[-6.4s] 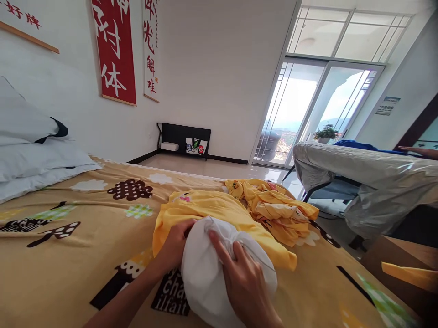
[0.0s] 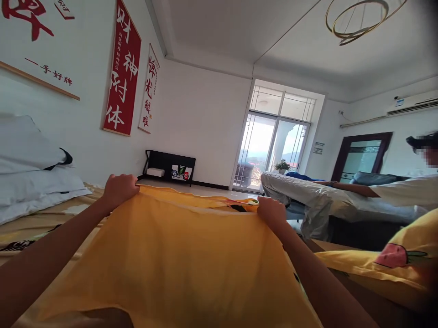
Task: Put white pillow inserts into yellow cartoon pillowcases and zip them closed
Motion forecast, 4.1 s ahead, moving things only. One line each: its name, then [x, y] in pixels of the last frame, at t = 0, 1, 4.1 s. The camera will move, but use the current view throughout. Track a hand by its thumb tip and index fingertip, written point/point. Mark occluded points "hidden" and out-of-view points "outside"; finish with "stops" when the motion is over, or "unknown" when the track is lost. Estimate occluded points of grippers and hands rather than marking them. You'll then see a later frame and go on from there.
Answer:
white pillow insert: hidden [174, 243] [184, 241]
yellow cartoon pillowcase: [192, 260] [168, 303] [187, 261]
right hand: [261, 204]/[255, 197] [234, 263]/[224, 245] [245, 238]/[239, 231]

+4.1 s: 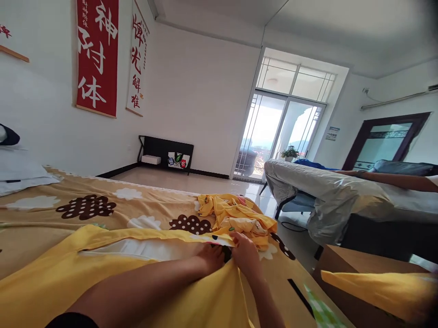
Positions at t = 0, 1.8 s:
white pillow insert: [154, 250] [125, 265]
yellow cartoon pillowcase: [151, 282] outside
left hand: [221, 262]/[225, 258] [31, 299]/[71, 276]
right hand: [236, 250]/[228, 239] [212, 255]/[205, 239]

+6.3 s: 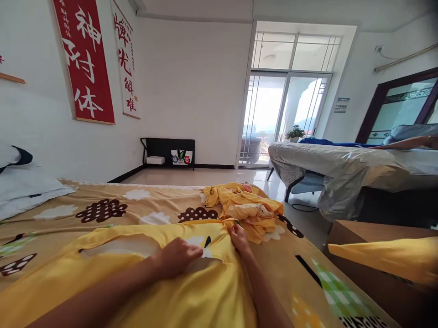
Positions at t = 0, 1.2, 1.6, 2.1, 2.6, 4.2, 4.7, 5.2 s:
white pillow insert: [123, 247] [104, 254] [106, 257] [109, 262] [55, 289] [151, 240] [171, 274] [177, 265]
yellow cartoon pillowcase: [151, 282] [172, 283] [172, 300] outside outside [125, 310] [124, 302] [150, 293]
left hand: [191, 257]/[197, 258] [232, 210]/[225, 211] [218, 198]/[213, 199] [177, 140]/[178, 141] [150, 119]/[143, 134] [142, 293]/[162, 270] unknown
right hand: [226, 227]/[230, 230] [238, 208]/[231, 210] [225, 216]/[224, 212] outside [242, 270]/[252, 286] [184, 265]/[182, 245] outside outside

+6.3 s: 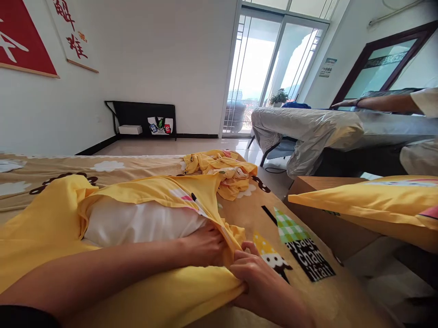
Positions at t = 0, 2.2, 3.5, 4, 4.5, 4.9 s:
white pillow insert: [147, 225] hidden [159, 255] [155, 240] [152, 228] [144, 219]
yellow cartoon pillowcase: [130, 269] [111, 287] [124, 314] [119, 315] [131, 293] [128, 283]
right hand: [225, 294]/[237, 293] outside outside outside/[281, 298] [240, 306]/[235, 290] [276, 306]/[266, 309]

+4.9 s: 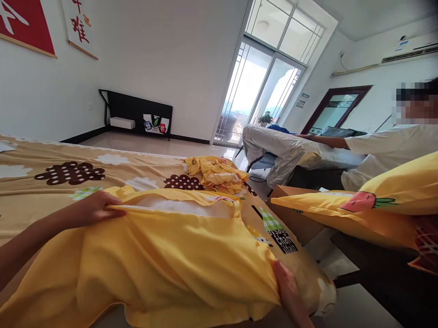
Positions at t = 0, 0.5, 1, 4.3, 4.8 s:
white pillow insert: [179, 206] [182, 214] [175, 213] [133, 217] [129, 216]
yellow cartoon pillowcase: [161, 255] [159, 260] [163, 260] [136, 245] [131, 256]
left hand: [129, 213]/[106, 222] [131, 200]/[130, 200] [117, 207]/[118, 211] [59, 229]/[73, 223] [33, 233]/[30, 245]
right hand: [268, 262]/[259, 270] [264, 268]/[266, 277] [236, 228]/[234, 234] unknown

